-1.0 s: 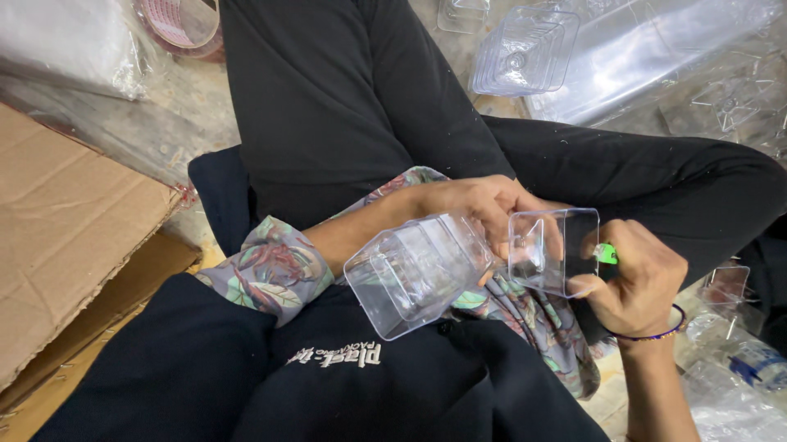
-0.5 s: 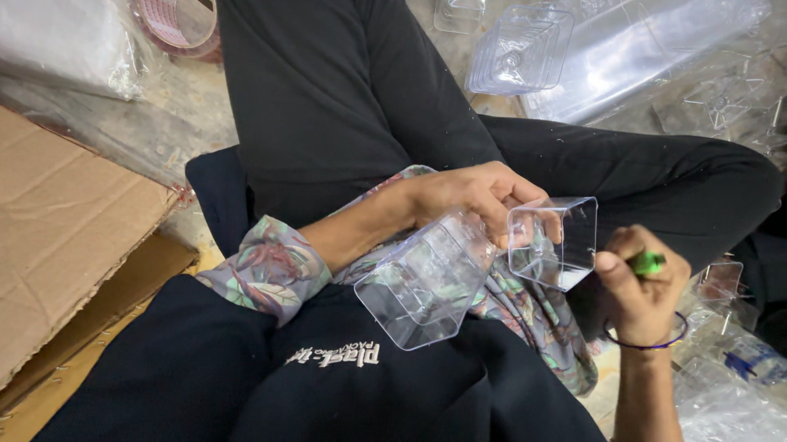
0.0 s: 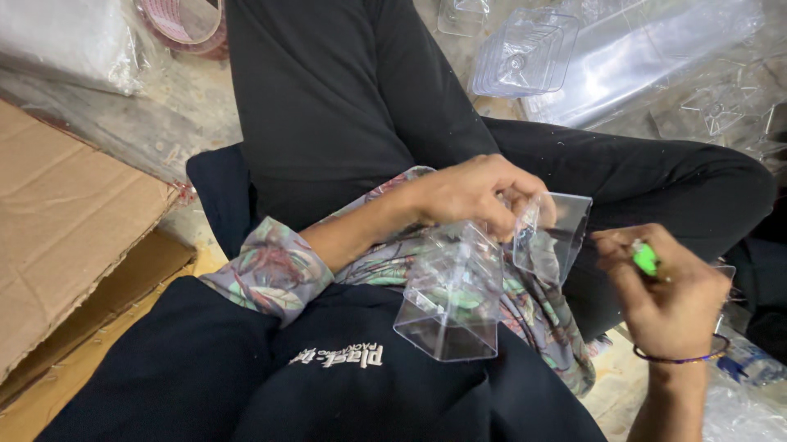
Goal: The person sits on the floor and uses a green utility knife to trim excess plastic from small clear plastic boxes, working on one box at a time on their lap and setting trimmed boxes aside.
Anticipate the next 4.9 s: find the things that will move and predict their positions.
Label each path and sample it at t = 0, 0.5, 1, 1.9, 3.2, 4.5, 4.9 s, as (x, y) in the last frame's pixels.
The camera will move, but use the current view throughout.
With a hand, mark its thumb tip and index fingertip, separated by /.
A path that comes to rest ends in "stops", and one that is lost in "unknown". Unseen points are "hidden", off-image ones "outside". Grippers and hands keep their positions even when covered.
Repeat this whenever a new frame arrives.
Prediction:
green utility knife: (644, 258) (637, 246) (613, 238) (606, 244) (608, 214) (742, 348) (665, 276)
clear plastic box: (550, 236) (547, 228) (553, 228) (553, 218) (553, 246) (691, 303) (617, 242)
stack of clear plastic boxes: (453, 292) (452, 286) (444, 282) (451, 279) (426, 284) (531, 232) (548, 219)
left hand: (508, 234)/(544, 226) (504, 228)/(545, 216) (502, 230)/(556, 219) (502, 223)/(554, 209) (499, 247)/(555, 246) (520, 154)/(524, 156) (541, 163)/(554, 178)
right hand: (607, 243)/(608, 239) (583, 243)/(584, 243) (622, 238)/(593, 251) (624, 239)/(588, 250) (622, 206)/(612, 206) (639, 332)/(687, 255) (564, 274)/(649, 208)

